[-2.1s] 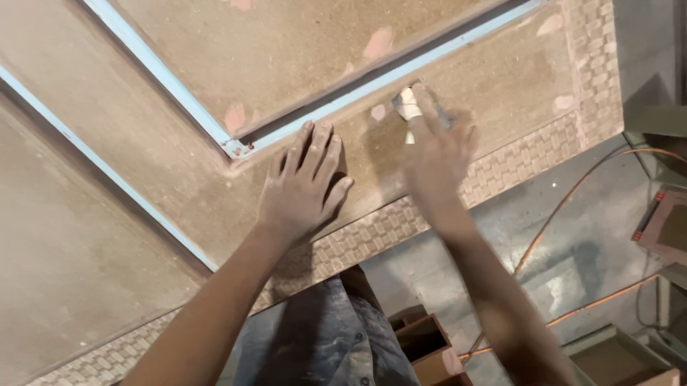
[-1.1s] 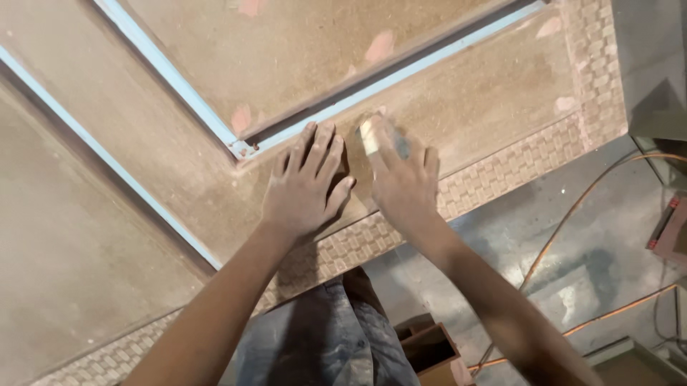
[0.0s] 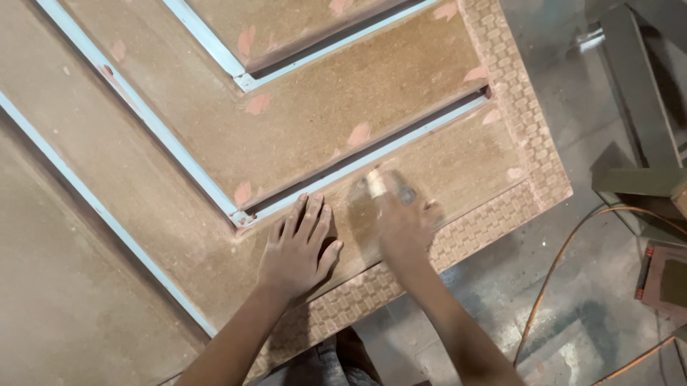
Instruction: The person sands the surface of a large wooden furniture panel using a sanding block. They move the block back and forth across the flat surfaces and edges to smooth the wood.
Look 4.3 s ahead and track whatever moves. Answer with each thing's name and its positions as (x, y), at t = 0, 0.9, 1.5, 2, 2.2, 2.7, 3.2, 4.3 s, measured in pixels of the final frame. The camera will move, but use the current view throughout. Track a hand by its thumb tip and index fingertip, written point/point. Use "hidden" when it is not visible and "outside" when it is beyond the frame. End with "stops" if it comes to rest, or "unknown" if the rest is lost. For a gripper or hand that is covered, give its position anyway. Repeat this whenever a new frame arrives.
small gray sanding pad: (393, 189) (382, 195) (381, 193) (453, 239) (462, 210) (467, 127) (467, 136) (463, 135)
left hand: (336, 245)/(326, 208) (339, 243)/(328, 207) (339, 246)/(329, 208) (338, 245)/(326, 207) (345, 231)/(340, 192) (427, 162)/(423, 126) (430, 161)/(425, 126) (426, 163)/(419, 127)
right hand: (386, 221)/(386, 207) (375, 211)/(384, 186) (374, 222)/(380, 191) (452, 257)/(448, 235) (469, 222)/(463, 224) (444, 165)/(453, 154) (444, 168)/(455, 121) (432, 164)/(453, 127)

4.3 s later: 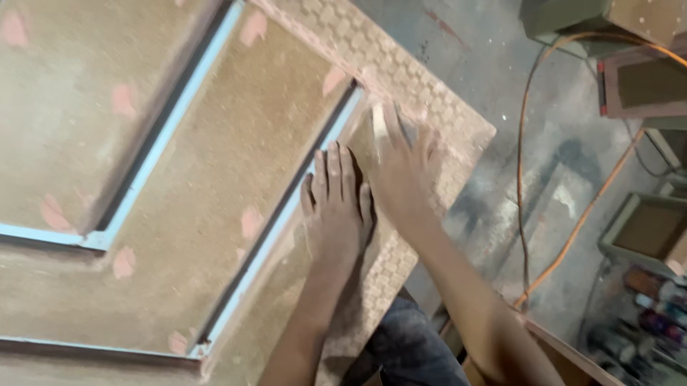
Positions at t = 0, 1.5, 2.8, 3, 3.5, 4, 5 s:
small gray sanding pad: (396, 128) (400, 116) (397, 108) (389, 118) (423, 94) (450, 125) (397, 84)
left hand: (365, 186)/(342, 149) (370, 182)/(347, 146) (357, 175)/(319, 152) (333, 179)/(308, 158) (299, 179)/(257, 174) (300, 176)/(256, 175) (296, 173)/(251, 169)
right hand: (375, 172)/(382, 122) (408, 160)/(393, 125) (399, 151)/(385, 126) (402, 148)/(373, 125) (427, 154)/(412, 127) (452, 150)/(423, 111) (427, 124)/(390, 93)

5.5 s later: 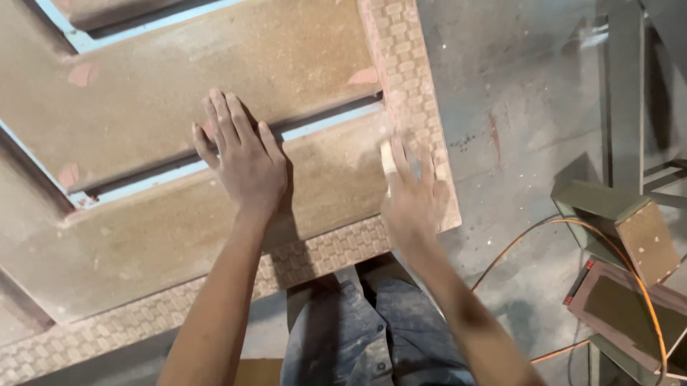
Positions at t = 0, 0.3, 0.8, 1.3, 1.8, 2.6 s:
small gray sanding pad: (403, 161) (401, 150) (396, 127) (416, 224) (402, 188) (389, 200)
right hand: (398, 190)/(386, 147) (399, 188)/(386, 133) (397, 163)/(382, 117) (416, 257)/(402, 221) (411, 233)/(409, 202) (394, 235)/(383, 203)

